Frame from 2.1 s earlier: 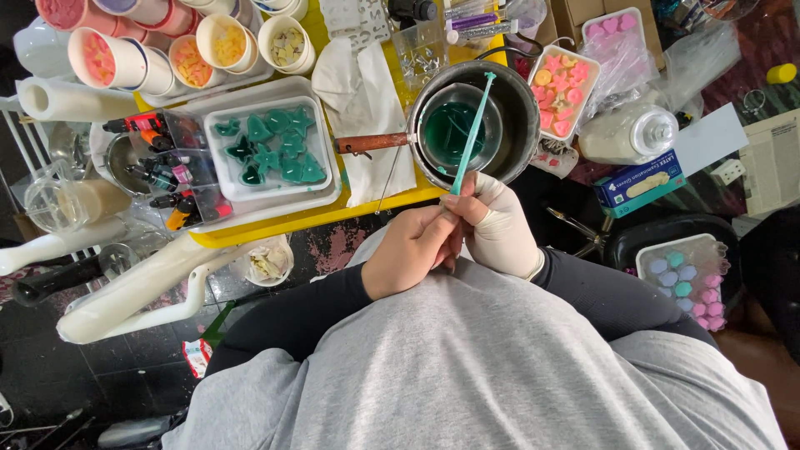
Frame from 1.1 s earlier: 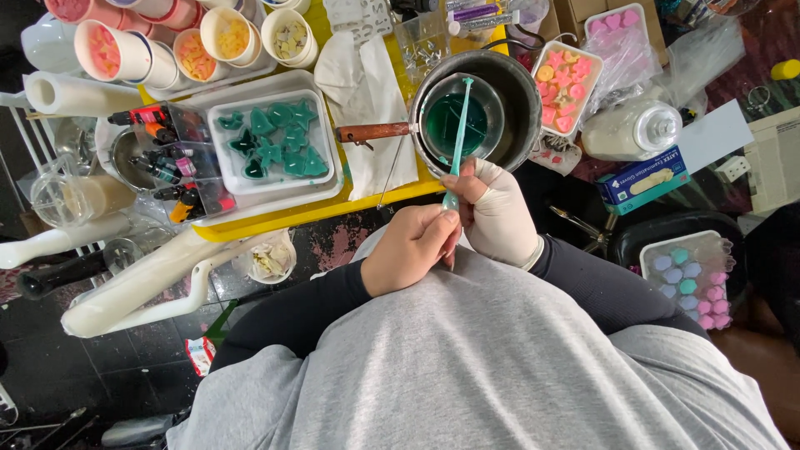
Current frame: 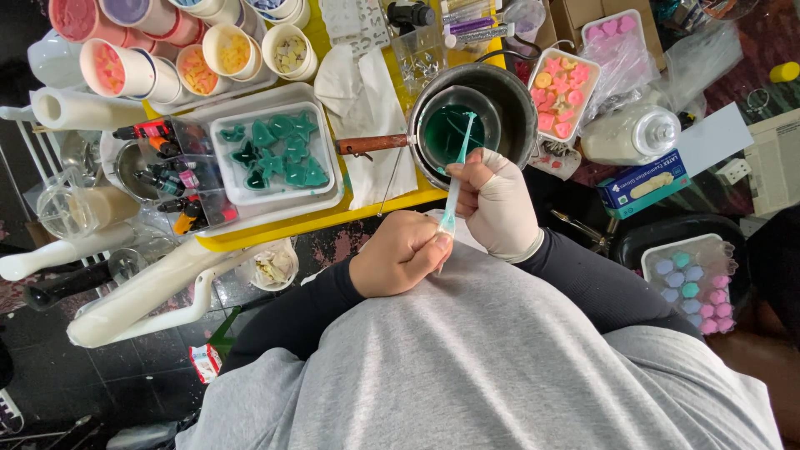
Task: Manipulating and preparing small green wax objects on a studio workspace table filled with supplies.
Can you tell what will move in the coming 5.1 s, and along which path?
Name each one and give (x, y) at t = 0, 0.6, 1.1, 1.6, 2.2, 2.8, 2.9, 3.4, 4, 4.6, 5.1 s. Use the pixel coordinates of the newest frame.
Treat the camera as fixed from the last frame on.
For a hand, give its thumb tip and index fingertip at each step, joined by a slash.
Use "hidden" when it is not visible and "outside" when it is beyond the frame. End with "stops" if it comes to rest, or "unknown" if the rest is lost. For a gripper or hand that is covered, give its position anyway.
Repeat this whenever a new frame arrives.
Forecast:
green-stained plastic pipette: (455, 183) (458, 184) (457, 191) (458, 196) (457, 201) (455, 198) (460, 191) (445, 168) (450, 164) (461, 148) (462, 141)
left hand: (447, 239)/(430, 265) (447, 245)/(432, 267) (448, 255)/(422, 271) (447, 263)/(424, 274) (443, 266)/(418, 279) (449, 249)/(421, 271) (450, 243)/(422, 264) (439, 220)/(428, 255) (437, 218)/(426, 263) (429, 216)/(453, 234) (437, 212)/(459, 240)
right hand: (457, 167)/(477, 171) (460, 166)/(483, 175) (460, 169)/(489, 178) (460, 168)/(488, 177) (465, 163)/(487, 172) (466, 151)/(464, 158) (471, 152)/(463, 163) (450, 200)/(449, 214) (449, 198)/(442, 214) (442, 208)/(439, 218) (445, 199)/(448, 213)

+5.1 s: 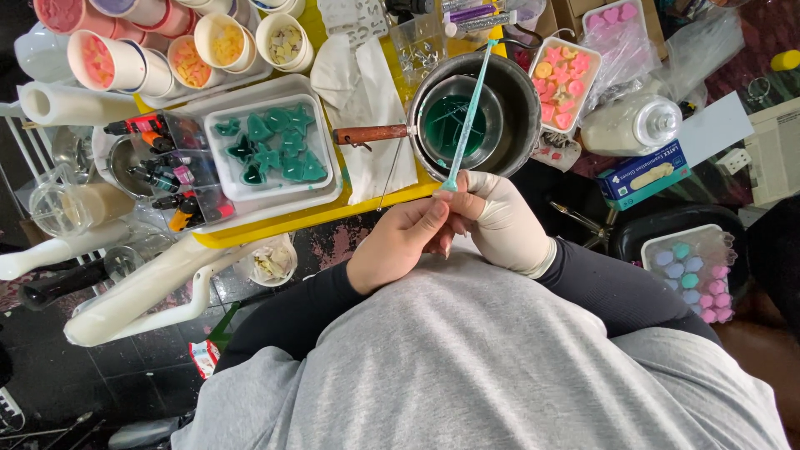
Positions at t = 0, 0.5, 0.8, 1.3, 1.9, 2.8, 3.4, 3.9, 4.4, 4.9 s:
green-stained plastic pipette: (465, 132) (475, 133) (470, 133) (469, 134) (465, 138) (466, 135) (467, 140) (467, 154) (463, 172) (462, 186)
left hand: (440, 205)/(462, 234) (443, 209)/(447, 242) (444, 210)/(444, 243) (441, 208)/(448, 239) (440, 204)/(438, 241) (443, 201)/(443, 238) (448, 210)/(441, 246) (449, 222)/(434, 257) (446, 239)/(416, 259) (445, 256)/(416, 268)
right hand: (447, 192)/(451, 207) (450, 192)/(457, 207) (448, 189)/(455, 205) (447, 190)/(458, 200) (447, 188)/(456, 195) (452, 179)/(454, 196) (456, 175)/(470, 190) (463, 167)/(477, 179) (467, 162)/(480, 175) (472, 157)/(478, 166)

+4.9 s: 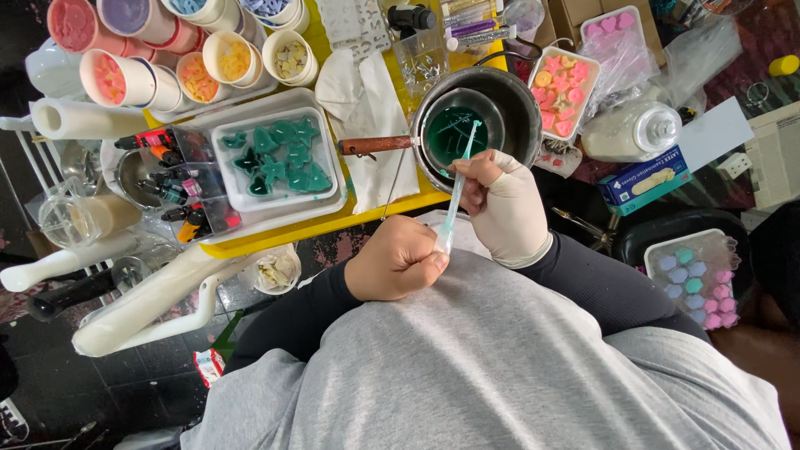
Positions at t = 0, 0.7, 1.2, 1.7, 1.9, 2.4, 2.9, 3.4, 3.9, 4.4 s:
green-stained plastic pipette: (456, 191) (457, 200) (456, 205) (456, 200) (456, 192) (458, 184) (448, 184) (456, 166) (460, 159) (439, 141)
left hand: (441, 260)/(412, 272) (442, 273)/(408, 277) (442, 276)/(406, 280) (444, 263)/(416, 277) (442, 255)/(418, 275) (443, 253)/(413, 273) (422, 203)/(435, 241) (405, 191)/(413, 243) (436, 223)/(412, 225) (424, 208)/(416, 215)
right hand: (465, 163)/(472, 172) (469, 157)/(477, 167) (469, 155)/(483, 167) (480, 143)/(469, 149) (477, 151)/(463, 153) (482, 146)/(472, 154) (480, 147)/(470, 155) (445, 187)/(434, 186) (446, 178)/(437, 183) (435, 181)/(429, 194)

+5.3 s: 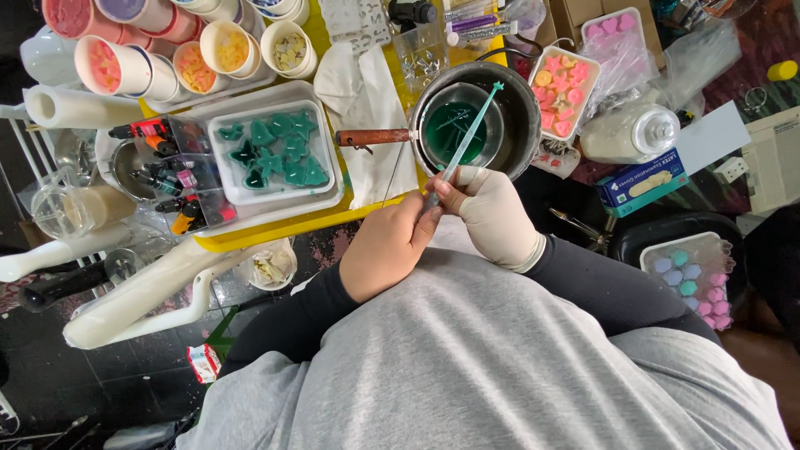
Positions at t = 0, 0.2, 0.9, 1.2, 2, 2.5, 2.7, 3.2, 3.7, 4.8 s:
green-stained plastic pipette: (456, 156) (453, 163) (445, 199) (446, 200) (447, 199) (436, 198) (417, 193) (446, 155) (480, 143) (466, 138)
left hand: (441, 214)/(423, 214) (430, 217)/(416, 223) (420, 254)/(401, 260) (423, 258)/(400, 264) (421, 258)/(401, 263) (408, 255)/(394, 263) (393, 250)/(380, 263) (421, 218)/(406, 234) (445, 204)/(437, 180) (450, 208)/(459, 215)
right hand: (439, 183)/(429, 187) (435, 186)/(424, 196) (473, 153)/(460, 160) (474, 150)/(465, 157) (483, 140)/(478, 148) (483, 128)/(464, 143) (468, 145)/(455, 157) (472, 177)/(467, 156) (438, 201)/(439, 187) (448, 204)/(450, 201)

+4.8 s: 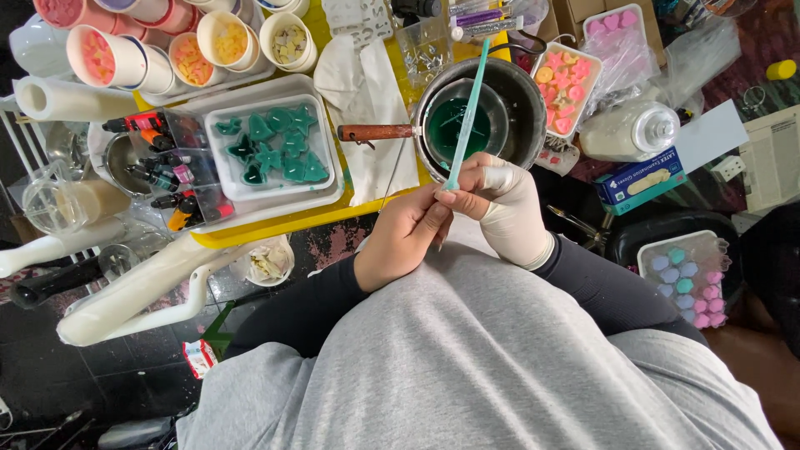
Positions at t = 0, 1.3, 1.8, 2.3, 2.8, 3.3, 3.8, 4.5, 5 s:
green-stained plastic pipette: (465, 132) (479, 131) (458, 127) (484, 127) (480, 132) (469, 141) (460, 160) (465, 179) (467, 188)
left hand: (448, 204)/(458, 211) (462, 202)/(445, 213) (439, 195)/(449, 199) (453, 197)/(451, 211) (454, 201)/(445, 221) (447, 211)/(433, 229) (448, 233)/(422, 242) (449, 250)/(419, 255) (448, 262)/(424, 265)
right hand: (446, 199)/(448, 197) (463, 169)/(477, 186) (445, 182)/(439, 181) (456, 178)/(458, 184) (458, 175)/(468, 181) (454, 167)/(465, 176) (459, 159)/(465, 167) (476, 146)/(481, 152) (481, 144)/(487, 150)

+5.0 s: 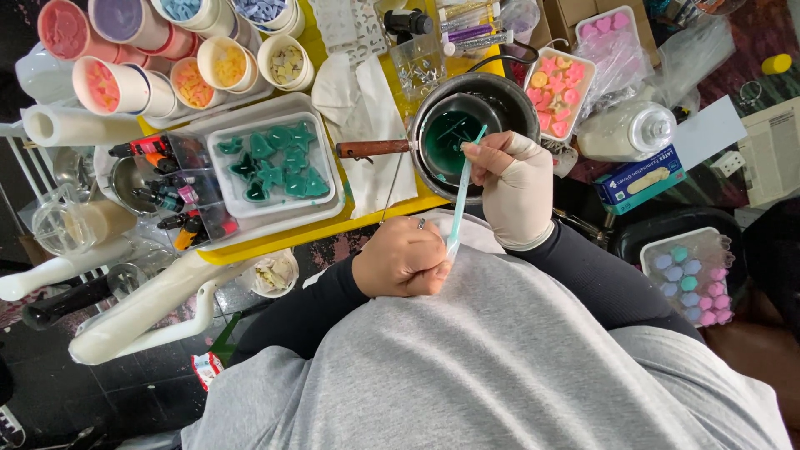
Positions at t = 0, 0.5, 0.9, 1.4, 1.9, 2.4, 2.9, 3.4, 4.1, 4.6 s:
green-stained plastic pipette: (461, 193) (460, 199) (458, 207) (489, 210) (432, 169) (430, 180) (402, 191) (348, 206) (343, 187) (351, 173)
left hand: (445, 266)/(421, 270) (444, 276)/(426, 274) (444, 285)/(424, 283) (436, 260)/(417, 266) (396, 223)/(384, 241) (395, 241)/(383, 253) (369, 249)/(368, 255) (352, 223)/(345, 230) (392, 219)/(375, 233) (466, 201)/(483, 183)
right hand: (474, 150)/(480, 155) (474, 150)/(478, 154) (471, 151)/(482, 158) (479, 141)/(482, 146) (465, 161)/(469, 138) (468, 165)/(476, 142) (482, 157)/(482, 142) (487, 160)/(488, 147) (473, 168)/(485, 139) (474, 167)/(498, 121)

